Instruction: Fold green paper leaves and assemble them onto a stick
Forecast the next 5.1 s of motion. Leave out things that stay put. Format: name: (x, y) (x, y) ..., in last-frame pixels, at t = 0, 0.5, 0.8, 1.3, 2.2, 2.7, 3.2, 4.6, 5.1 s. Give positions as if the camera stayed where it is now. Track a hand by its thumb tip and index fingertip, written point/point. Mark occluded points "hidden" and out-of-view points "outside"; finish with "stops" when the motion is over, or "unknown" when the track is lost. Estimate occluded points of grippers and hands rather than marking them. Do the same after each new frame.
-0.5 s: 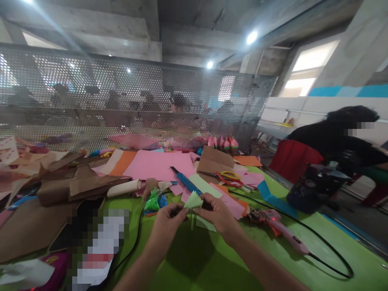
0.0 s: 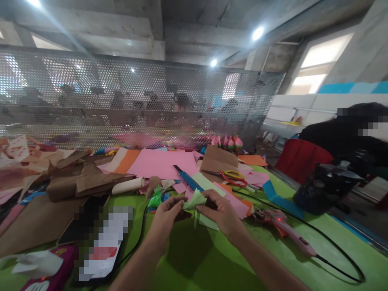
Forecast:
left hand: (187, 200)/(187, 199) (190, 201)/(190, 197) (193, 207)/(191, 206) (191, 205)/(191, 208) (190, 207)/(191, 208) (190, 207)/(191, 208) (190, 209)/(192, 208) (190, 205)/(190, 206) (193, 208)/(190, 195)

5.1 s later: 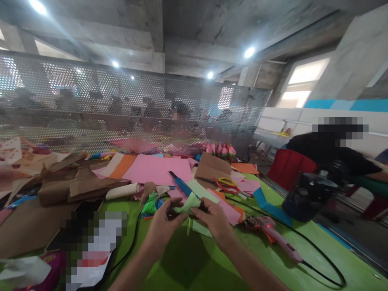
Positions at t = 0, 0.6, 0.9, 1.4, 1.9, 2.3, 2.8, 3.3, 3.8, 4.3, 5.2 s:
left hand: (186, 213)/(183, 201) (184, 213)/(181, 210) (185, 213)/(182, 210) (185, 208)/(182, 205) (179, 203)/(175, 208) (180, 208)/(175, 209) (178, 200)/(179, 206) (180, 202)/(177, 203) (179, 200)/(175, 204) (178, 199)/(177, 206) (185, 212)/(185, 213)
right hand: (191, 208)/(191, 208) (191, 209)/(189, 208) (190, 208)/(190, 209) (192, 205)/(192, 205) (192, 206)/(192, 205) (194, 206)/(193, 204) (196, 202)/(195, 201) (195, 207)/(195, 202) (194, 210)/(193, 206) (194, 209)/(194, 205) (191, 208)/(191, 207)

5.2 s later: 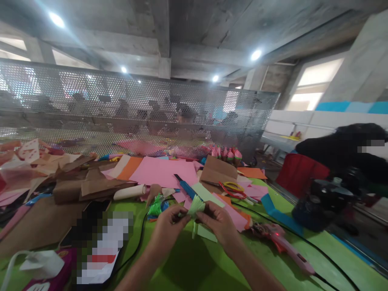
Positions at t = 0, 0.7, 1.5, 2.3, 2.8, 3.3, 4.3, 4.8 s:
folded light green paper leaves: (196, 207) (190, 216) (197, 209) (195, 214) (189, 219) (184, 220) (185, 228) (185, 228)
brown paper cone: (154, 192) (154, 192) (154, 192) (154, 192) (154, 192) (153, 186) (178, 210) (180, 217)
left hand: (190, 216)/(190, 216) (189, 212)/(187, 209) (194, 217)/(196, 226) (191, 219)/(194, 227) (187, 228)/(190, 222) (196, 225)/(189, 207) (179, 216)/(180, 206) (180, 219)/(179, 206)
right hand: (196, 212)/(196, 211) (197, 217)/(196, 213) (197, 214)/(197, 215) (197, 210)/(202, 214) (176, 190)/(173, 185) (159, 188)/(159, 186) (191, 196)/(185, 196) (142, 193)/(138, 183)

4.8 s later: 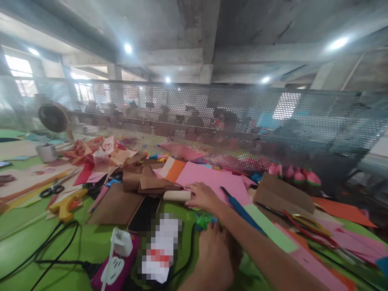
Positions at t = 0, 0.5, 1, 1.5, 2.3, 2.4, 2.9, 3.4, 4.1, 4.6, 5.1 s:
brown paper cone: (234, 247) (231, 230) hidden hidden hidden hidden hidden hidden hidden hidden hidden
beige tissue roll: (178, 196) (212, 192) (232, 210) (225, 226) (216, 214) (218, 216) (214, 206) (231, 209) (227, 225) (225, 222) (230, 210)
left hand: (235, 250)/(230, 231) (227, 223)/(229, 205) (235, 219)/(227, 205) (239, 226)/(229, 218) (229, 215)/(220, 204) (228, 214)/(221, 204) (224, 213)/(218, 208) (228, 220)/(225, 213) (240, 228)/(234, 217) (227, 217)/(228, 214) (234, 215)/(235, 218)
right hand: (190, 204)/(185, 191) (219, 187)/(219, 192) (247, 216)/(239, 209) (275, 215)/(259, 203) (244, 232)/(238, 206) (234, 246)/(232, 203) (249, 231)/(237, 227) unknown

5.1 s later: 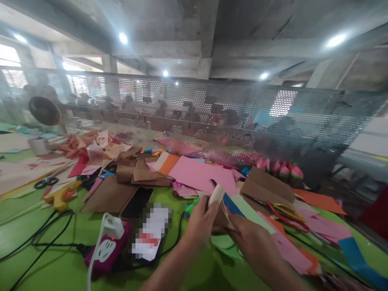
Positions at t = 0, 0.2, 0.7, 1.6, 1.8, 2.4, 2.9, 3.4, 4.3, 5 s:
beige tissue roll: (216, 198) (193, 182) (176, 183) stops
beige tissue piece: hidden (229, 233) (235, 227) (225, 219) (256, 238) (248, 219) (228, 218) (229, 212) (229, 207) (225, 207)
beige tissue piece: hidden hidden hidden (213, 233) (212, 243) (209, 273) stops
left hand: (218, 202)/(220, 205) (197, 187)/(198, 188) (197, 190)/(196, 180) (214, 217)/(220, 215) unknown
right hand: (227, 225)/(225, 230) (226, 233)/(228, 241) (230, 225)/(222, 211) (235, 222)/(231, 218) (246, 213)/(239, 212) (245, 220)/(242, 204) (236, 221)/(238, 206) (246, 214)/(250, 216) (237, 219)/(239, 224) (243, 221)/(241, 206)

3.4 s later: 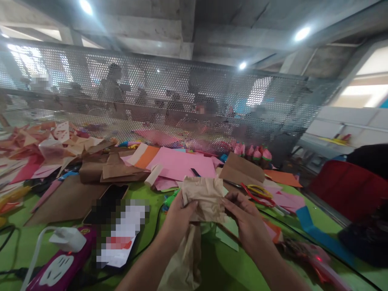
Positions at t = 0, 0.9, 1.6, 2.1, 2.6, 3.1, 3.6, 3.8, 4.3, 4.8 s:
brown paper cone: hidden hidden hidden hidden hidden hidden hidden hidden (195, 216) (199, 203)
beige tissue piece: (205, 199) (205, 195) (202, 194) (205, 196) (206, 198) (207, 203) (215, 205) (212, 202) (233, 197) (237, 200)
left hand: (202, 201)/(200, 190) (203, 200)/(208, 199) (203, 202)/(201, 198) (203, 207)/(206, 199) (212, 207)/(208, 197) (205, 206)/(203, 200) (214, 209)/(209, 210) (208, 203)/(206, 206) (195, 223)/(194, 212) (198, 212)/(199, 203)
right hand: (221, 199)/(225, 201) (212, 206)/(215, 209) (218, 207)/(217, 192) (216, 205)/(218, 205) (217, 205)/(219, 198) (216, 210)/(216, 207) (222, 202)/(224, 197) (218, 205)/(215, 195) (227, 196)/(226, 193) (226, 199)/(228, 197)

